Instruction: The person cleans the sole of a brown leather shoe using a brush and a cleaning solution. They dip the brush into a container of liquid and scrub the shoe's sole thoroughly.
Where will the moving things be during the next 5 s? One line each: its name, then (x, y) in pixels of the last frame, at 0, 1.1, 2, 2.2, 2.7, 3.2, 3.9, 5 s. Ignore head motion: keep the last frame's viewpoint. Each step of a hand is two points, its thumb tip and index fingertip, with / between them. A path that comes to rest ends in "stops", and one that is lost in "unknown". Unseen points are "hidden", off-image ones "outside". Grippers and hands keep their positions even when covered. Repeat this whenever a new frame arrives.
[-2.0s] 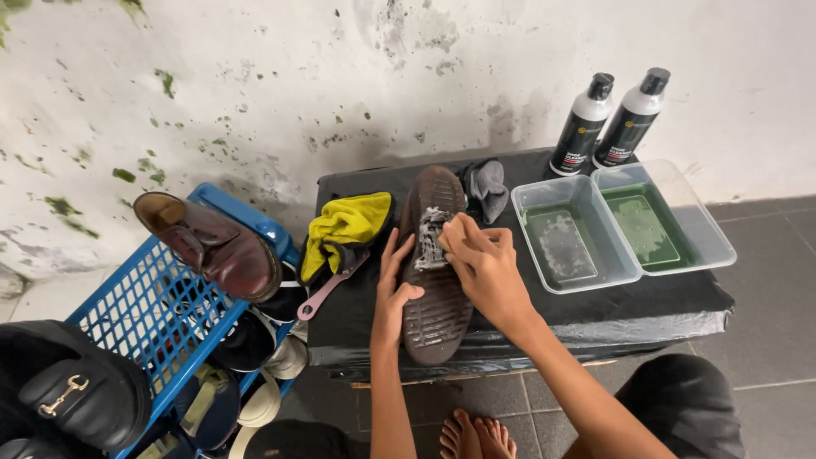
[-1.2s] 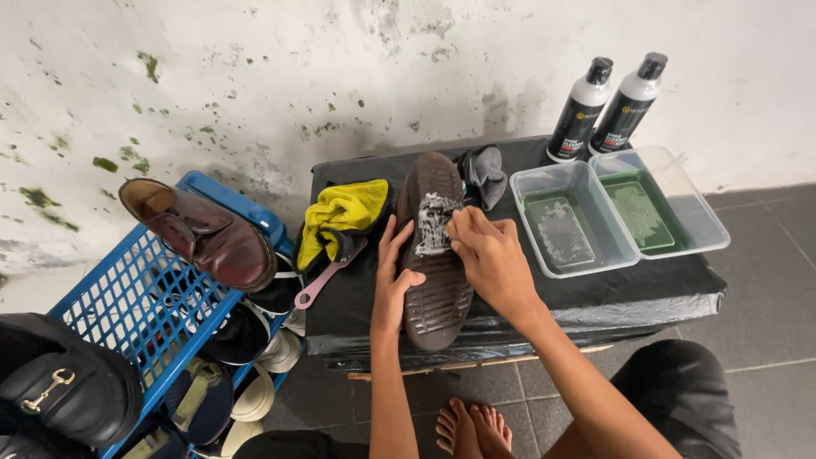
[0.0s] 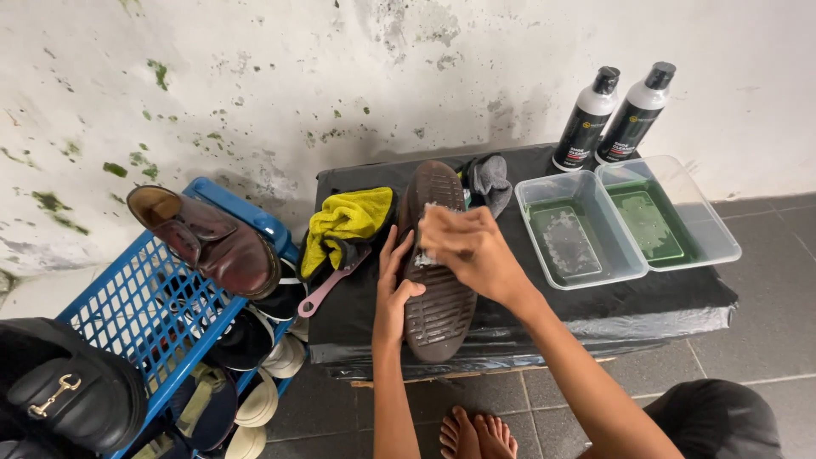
right hand: (429, 257)/(418, 242) (421, 267)/(414, 252) (415, 251)/(416, 236) (434, 231)/(429, 213) (417, 243)/(422, 222) (426, 254)/(426, 230) (422, 228)/(426, 207) (423, 259)/(423, 234)

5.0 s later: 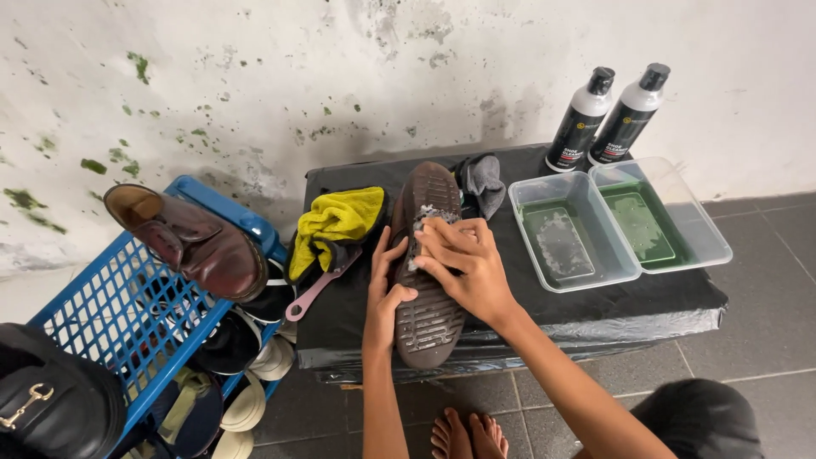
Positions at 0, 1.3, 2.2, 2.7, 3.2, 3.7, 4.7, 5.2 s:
small wooden scrub brush: (431, 238) (431, 257) (429, 240) (434, 225) (438, 229) (433, 225) (433, 221) (427, 226)
left hand: (418, 291)/(411, 239) (417, 295)/(402, 237) (408, 292)/(392, 230) (411, 290)/(399, 223) (429, 280)/(402, 223) (424, 274)/(388, 208) (429, 274)/(398, 214) (429, 274)/(396, 214)
right hand: (417, 263)/(418, 237) (442, 284)/(414, 251) (453, 260)/(434, 249) (451, 247)/(429, 223) (455, 253)/(441, 231) (445, 241)/(432, 221) stops

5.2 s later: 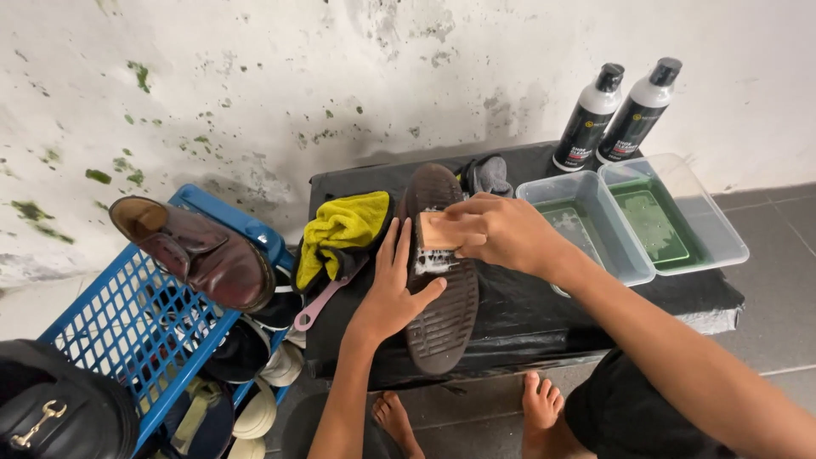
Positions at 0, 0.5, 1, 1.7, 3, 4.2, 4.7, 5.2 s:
small wooden scrub brush: (440, 231) (440, 239) (437, 232) (441, 241) (454, 232) (451, 238) (455, 243) (466, 235)
left hand: (443, 280)/(407, 220) (442, 280)/(407, 221) (443, 281)/(408, 221) (441, 277)/(407, 221) (439, 288)/(388, 215) (429, 287)/(392, 222) stops
right hand: (459, 250)/(447, 232) (453, 263)/(449, 250) (449, 253)/(436, 227) (453, 264)/(436, 230) (465, 254)/(443, 215) (481, 253)/(472, 243) (488, 252)/(464, 249) (493, 249)/(474, 233)

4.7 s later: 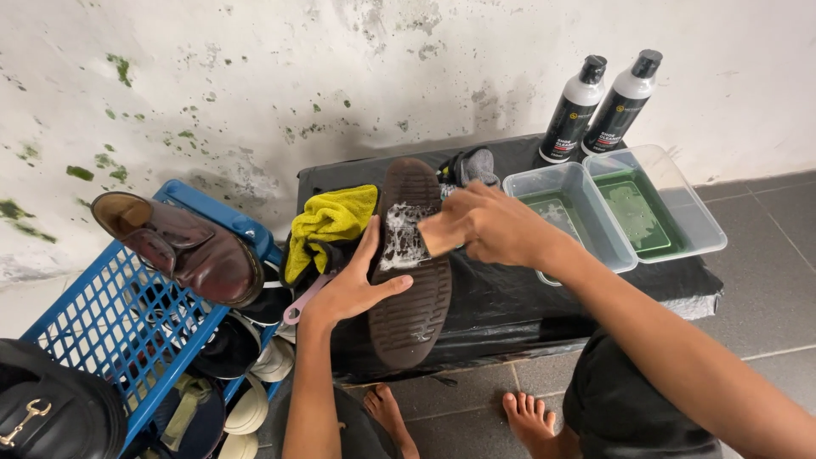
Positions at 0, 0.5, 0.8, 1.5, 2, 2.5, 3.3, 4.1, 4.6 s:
small wooden scrub brush: (440, 233) (451, 225) (449, 224) (443, 227) (435, 241) (422, 241) (439, 233) (429, 223) (432, 241)
right hand: (473, 242)/(449, 240) (477, 238)/(458, 223) (474, 246)/(453, 234) (464, 245)/(443, 233) (457, 265)/(459, 260) (441, 261)/(439, 249) (461, 250)/(461, 248) (449, 247)/(457, 241) (451, 263)/(454, 259)

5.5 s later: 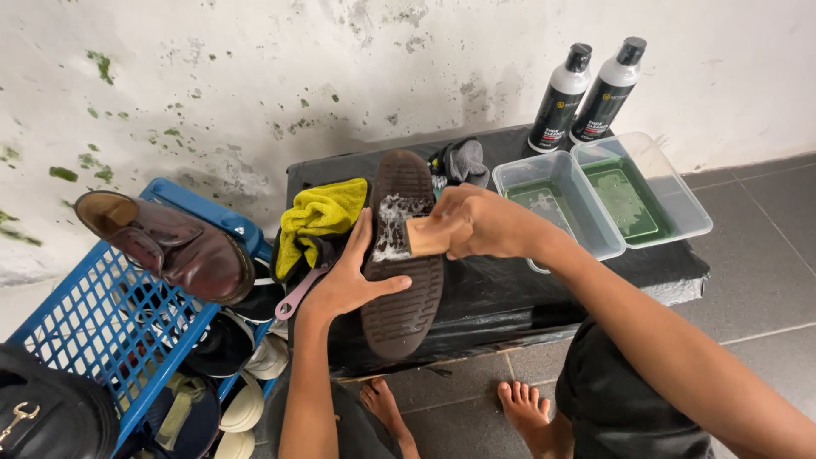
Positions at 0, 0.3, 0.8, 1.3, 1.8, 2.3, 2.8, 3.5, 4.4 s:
small wooden scrub brush: (427, 235) (428, 229) (423, 230) (416, 222) (412, 219) (406, 233) (405, 225) stops
left hand: (410, 280)/(368, 210) (409, 280)/(368, 210) (408, 280)/(373, 207) (412, 278)/(374, 206) (426, 271)/(380, 212) (426, 267)/(373, 212) (426, 271)/(372, 213) (422, 285)/(376, 219) (420, 280)/(376, 220)
right hand: (447, 258)/(434, 241) (446, 254)/(421, 229) (437, 254)/(421, 231) (430, 247)/(423, 229) (428, 238)/(418, 232) (424, 254)/(418, 247) (419, 244)/(414, 241) stops

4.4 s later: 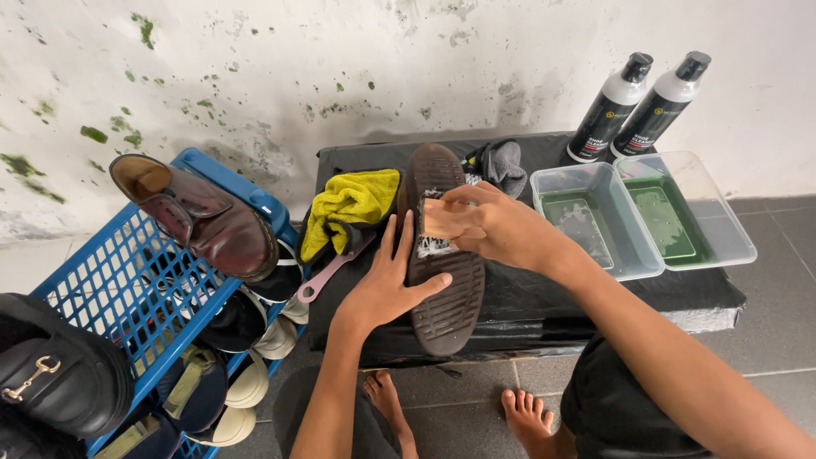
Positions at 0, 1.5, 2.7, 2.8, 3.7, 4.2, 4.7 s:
small wooden scrub brush: (440, 218) (436, 210) (435, 199) (439, 200) (448, 198) (452, 188) (432, 204)
right hand: (455, 243)/(446, 235) (449, 231)/(434, 218) (443, 220)/(429, 206) (449, 223)/(439, 207) (454, 220)/(439, 200) (458, 211)/(445, 185) (441, 225)/(429, 207)

